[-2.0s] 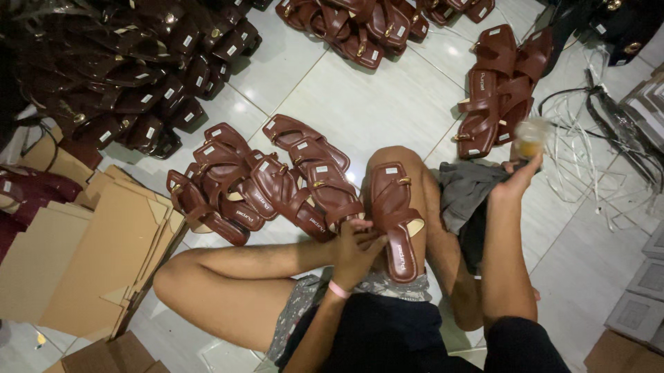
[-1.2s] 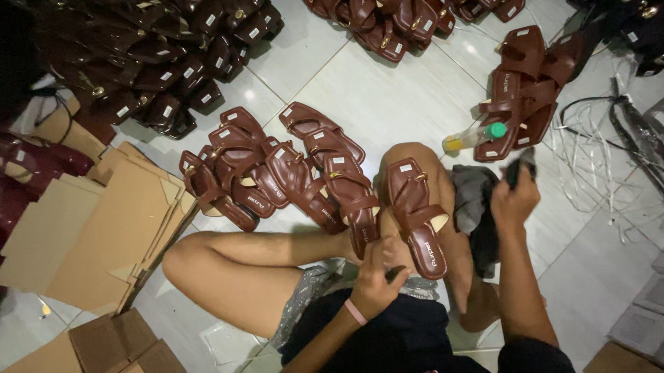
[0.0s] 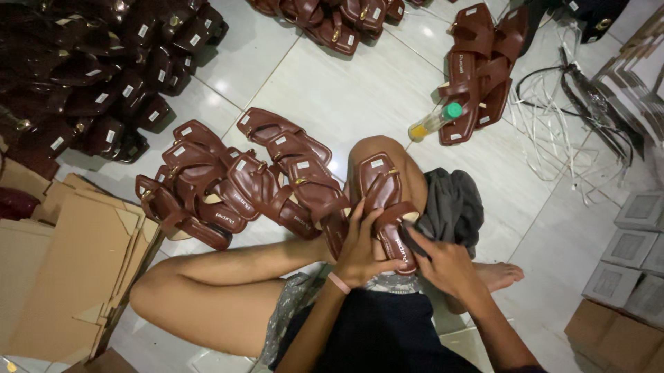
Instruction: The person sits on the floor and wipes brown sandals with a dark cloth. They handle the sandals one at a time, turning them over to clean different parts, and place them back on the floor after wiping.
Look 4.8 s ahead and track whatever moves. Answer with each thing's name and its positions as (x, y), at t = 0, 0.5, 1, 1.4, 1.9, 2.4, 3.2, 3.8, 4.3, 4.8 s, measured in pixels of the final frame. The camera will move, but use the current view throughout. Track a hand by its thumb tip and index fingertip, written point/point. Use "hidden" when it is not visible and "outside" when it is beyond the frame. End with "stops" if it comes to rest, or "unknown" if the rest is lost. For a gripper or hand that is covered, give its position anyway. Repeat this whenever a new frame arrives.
small dark wiping cloth: (413, 238) (407, 239) (412, 241) (408, 238) (401, 231) (400, 232) (404, 242) (412, 248) (397, 231) (419, 216)
left hand: (401, 267)/(376, 209) (397, 256)/(374, 209) (389, 219)/(376, 205) (388, 220)/(373, 205) (389, 224)/(373, 210) (391, 229)/(373, 212) (388, 238)/(371, 218) (381, 230)/(368, 214) (379, 228)/(367, 213) (367, 219)/(356, 194)
right hand: (419, 255)/(410, 228) (422, 259)/(402, 232) (431, 265)/(406, 234) (425, 256)/(403, 229) (401, 243)/(406, 233) (399, 241)/(401, 232) (404, 262)/(400, 246) (426, 270)/(413, 245) (412, 247)/(396, 225) (398, 229)/(417, 202)

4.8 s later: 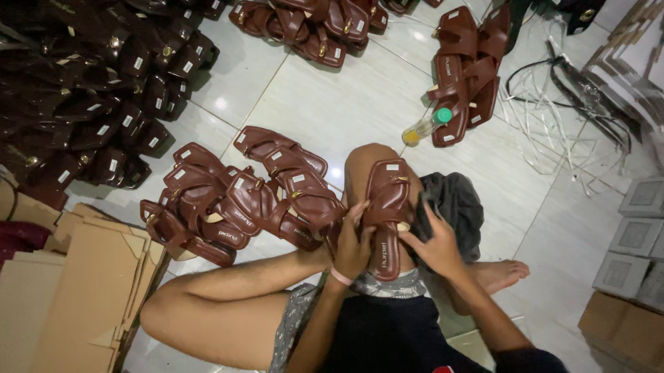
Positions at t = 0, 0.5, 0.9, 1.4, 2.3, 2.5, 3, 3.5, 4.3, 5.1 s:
brown sandal with gold toe ornament: (387, 218) (398, 211) (401, 203) (412, 196) (430, 217) (393, 224) (391, 230) (402, 234) (391, 236) (377, 231)
small dark wiping cloth: (423, 220) (403, 236) (434, 239) (424, 249) (422, 248) (422, 252) (414, 262) (427, 235) (416, 232) (419, 226)
left hand: (371, 226)/(358, 202) (367, 251)/(372, 215) (334, 211)/(380, 192) (345, 235)/(375, 191) (442, 290)/(406, 214) (446, 302)/(412, 228) (375, 253)/(359, 222) (394, 252)/(377, 220) (376, 256)/(375, 226) (354, 243)/(356, 217)
right hand: (404, 234)/(420, 205) (382, 260)/(386, 241) (431, 246)/(433, 234) (437, 264)/(416, 239) (425, 262)/(413, 237) (435, 270)/(418, 241) (420, 278)/(412, 257) (424, 257)/(419, 236) (409, 250)/(409, 228) (415, 229)/(418, 219)

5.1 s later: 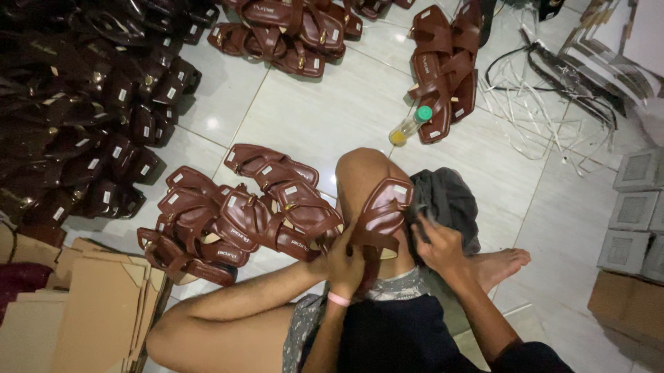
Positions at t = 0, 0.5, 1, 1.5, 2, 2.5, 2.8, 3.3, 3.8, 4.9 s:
brown sandal with gold toe ornament: (378, 230) (381, 223) (381, 241) (391, 242) (392, 239) (389, 240) (387, 244) (387, 239) (385, 241) (382, 249)
small dark wiping cloth: (418, 221) (419, 219) (419, 221) (432, 229) (417, 221) (413, 221) (408, 212) (436, 217) (426, 231) (395, 227)
left hand: (356, 245)/(355, 219) (364, 241)/(360, 219) (361, 266)/(358, 228) (405, 273)/(398, 238) (400, 266)/(398, 237) (400, 269)/(397, 238) (400, 265)/(396, 238) (398, 269)/(395, 239) (395, 271)/(391, 239) (393, 266)/(399, 242)
right hand: (415, 224)/(417, 214) (409, 222)/(421, 225) (414, 233)/(417, 226) (430, 245)/(432, 231) (443, 227)/(410, 218) (439, 223)/(411, 219) (429, 221)/(411, 216) (448, 232)/(427, 217) (443, 247)/(426, 235) (415, 236)/(399, 236)

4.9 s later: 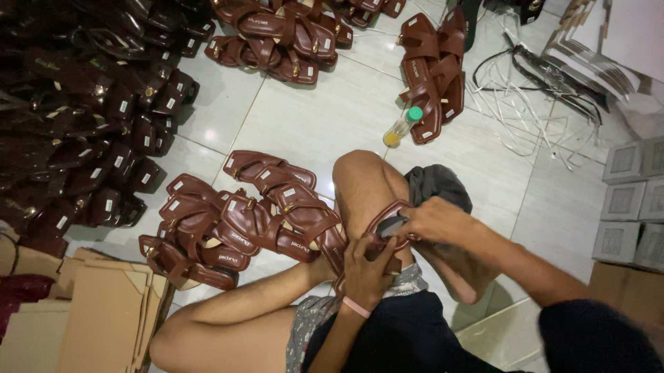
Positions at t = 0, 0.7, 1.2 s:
brown sandal with gold toe ornament: (380, 246) (386, 224) (359, 193)
small dark wiping cloth: (392, 225) (410, 220) (416, 218)
left hand: (392, 262)/(396, 237) (373, 251)/(370, 233) (322, 233)/(337, 211)
right hand: (412, 233)/(396, 233) (420, 236)/(408, 223) (420, 227)/(418, 216)

